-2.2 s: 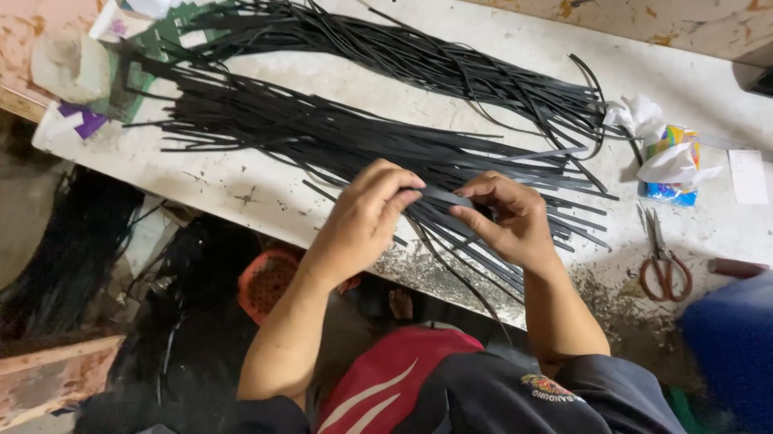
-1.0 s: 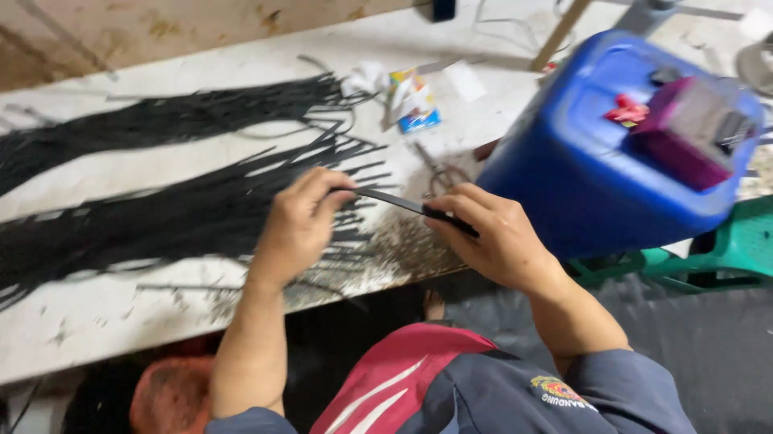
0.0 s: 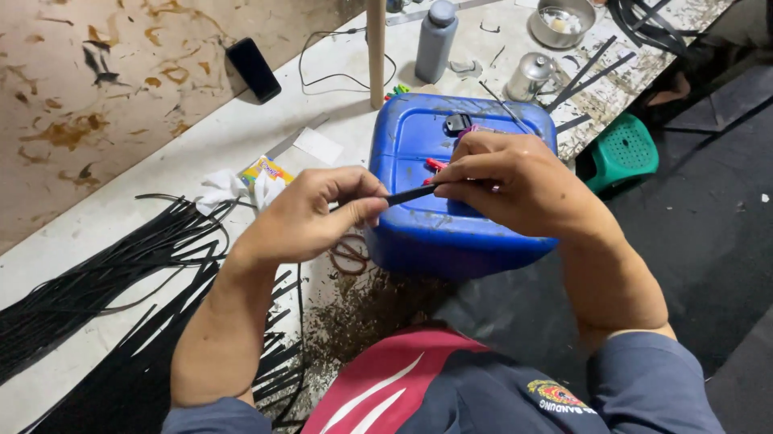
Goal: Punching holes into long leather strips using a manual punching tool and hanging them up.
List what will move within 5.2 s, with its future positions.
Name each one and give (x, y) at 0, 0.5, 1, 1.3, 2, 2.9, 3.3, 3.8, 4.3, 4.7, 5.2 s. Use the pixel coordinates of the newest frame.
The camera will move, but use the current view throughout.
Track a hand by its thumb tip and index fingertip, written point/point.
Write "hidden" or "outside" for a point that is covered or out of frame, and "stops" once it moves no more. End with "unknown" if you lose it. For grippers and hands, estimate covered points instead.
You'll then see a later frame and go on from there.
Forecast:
long black leather strip: (405, 195) (464, 157) (490, 153) (488, 150) (486, 152) (515, 161) (520, 159) (518, 162) (517, 162) (494, 157) (427, 115)
left hand: (380, 204)/(387, 208) (441, 163)/(444, 158) (460, 159)/(472, 152) (462, 153)/(471, 144) (456, 157)/(466, 149) (489, 160)/(498, 165) (492, 161)/(498, 168) (493, 161)/(499, 170) (495, 163)/(502, 166) (475, 149)/(477, 153) (348, 149)/(346, 105)
right hand: (438, 185)/(440, 187) (507, 158)/(501, 154) (530, 156)/(523, 153) (529, 156)/(520, 152) (525, 157)/(517, 156) (553, 169)/(554, 173) (549, 158)/(550, 156) (549, 161)/(548, 167) (544, 162)/(546, 167) (543, 161)/(545, 169) (540, 164)/(541, 162)

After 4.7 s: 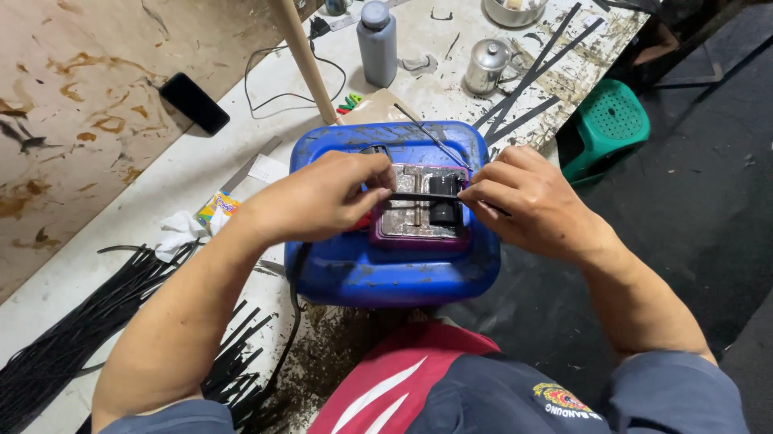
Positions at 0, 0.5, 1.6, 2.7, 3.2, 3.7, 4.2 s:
long black leather strip: (411, 197) (328, 162) (440, 197) (439, 197) (442, 198) (450, 197) (454, 196)
left hand: (388, 192)/(393, 194) (250, 210)/(252, 154) (418, 202)/(421, 199) (416, 202)/(421, 205) (417, 203)/(421, 206) (415, 198)/(425, 200) (420, 198)/(426, 196)
right hand: (464, 196)/(470, 202) (461, 199)/(463, 196) (478, 196)/(475, 205) (463, 196)/(463, 199) (464, 196)/(465, 200) (484, 197)/(485, 202) (490, 199)/(491, 201)

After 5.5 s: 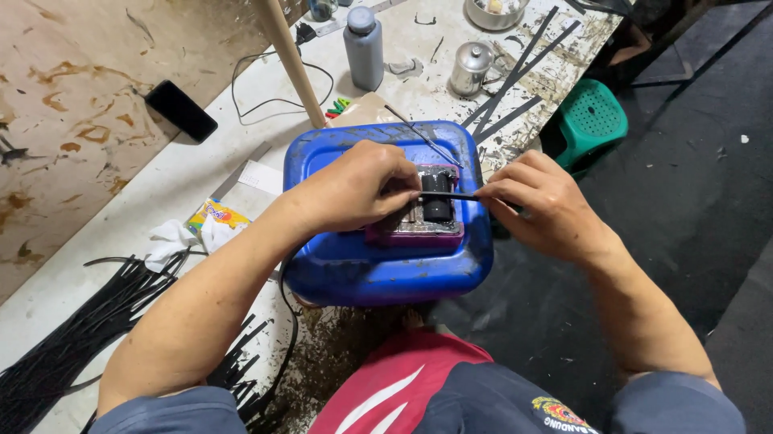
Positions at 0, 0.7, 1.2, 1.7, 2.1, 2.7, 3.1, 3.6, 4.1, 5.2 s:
long black leather strip: (444, 195) (438, 195) (446, 196) (443, 194) (427, 192) (425, 192) (440, 194) stops
right hand: (481, 197)/(480, 197) (460, 195)/(460, 192) (479, 202)/(480, 196) (471, 196)/(473, 192) (436, 192)/(438, 191) (434, 192)/(437, 190) (463, 195)/(465, 191) (474, 199)/(476, 195) (482, 198)/(486, 192) (473, 194)/(475, 189)

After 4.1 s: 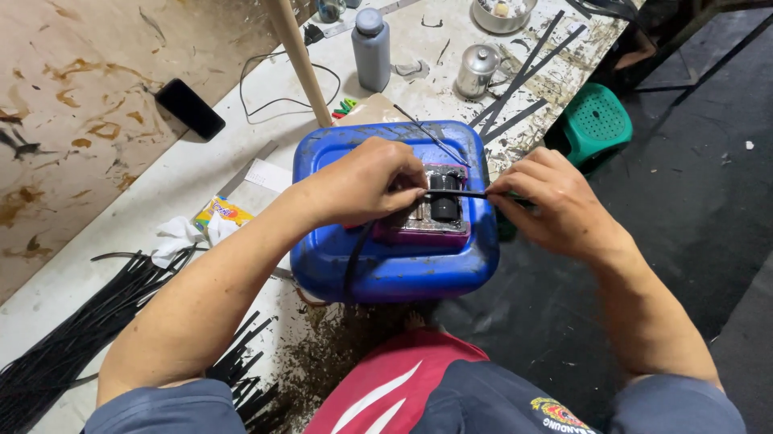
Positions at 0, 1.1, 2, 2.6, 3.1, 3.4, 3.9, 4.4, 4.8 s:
long black leather strip: (455, 193) (452, 192) (437, 189) (439, 192) (438, 191) (457, 193) (455, 193) (440, 185) (422, 187)
left hand: (418, 198)/(422, 195) (418, 195)/(421, 193) (419, 196)/(424, 194) (420, 198)/(423, 195) (419, 198)/(423, 194) (420, 195)/(424, 192) (419, 196)/(424, 193) (403, 189)/(409, 185) (387, 191)/(394, 188)
right hand: (489, 197)/(492, 191) (480, 193)/(482, 188) (446, 187)/(449, 185) (451, 191)/(456, 189) (449, 189)/(455, 187) (487, 196)/(492, 193) (480, 196)/(486, 192) (468, 186)/(471, 186) (446, 187)/(451, 185)

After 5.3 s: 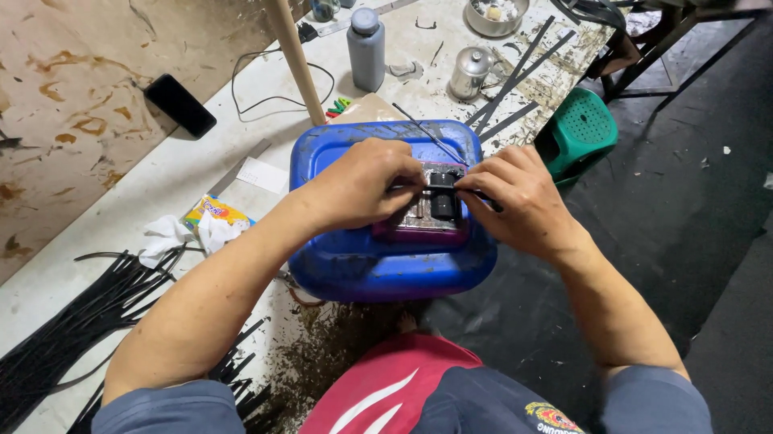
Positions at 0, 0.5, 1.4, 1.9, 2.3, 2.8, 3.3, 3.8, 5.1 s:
long black leather strip: (442, 188) (453, 189) (453, 190) (470, 190) (482, 194) (484, 193) (491, 202) (493, 234) outside
left hand: (413, 194)/(417, 192) (414, 192)/(417, 192) (418, 192)/(424, 198) (422, 188)/(454, 191) (417, 193)/(465, 189) (334, 168)/(334, 174) (214, 212)/(217, 235) (256, 264)/(265, 269) outside
right hand: (457, 188)/(460, 187) (474, 192)/(477, 188) (469, 189)/(468, 192) (490, 191)/(487, 194) (503, 193)/(496, 193) (507, 196)/(499, 193) (509, 201)/(509, 206) (513, 233)/(510, 239) (423, 433)/outside

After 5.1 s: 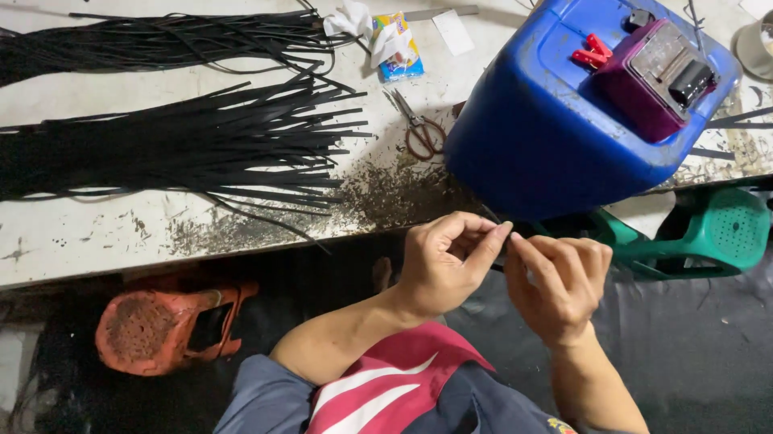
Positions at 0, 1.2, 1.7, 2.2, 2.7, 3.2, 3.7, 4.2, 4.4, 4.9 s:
long black leather strip: (505, 235) (245, 312) (76, 384) outside outside outside outside outside outside hidden
left hand: (506, 227)/(497, 231) (216, 325)/(205, 349) outside outside outside outside outside outside outside outside
right hand: (516, 237)/(510, 241) (277, 318)/(285, 317) (168, 345)/(182, 346) (105, 378)/(117, 379) (30, 401)/(50, 397) outside outside outside unknown

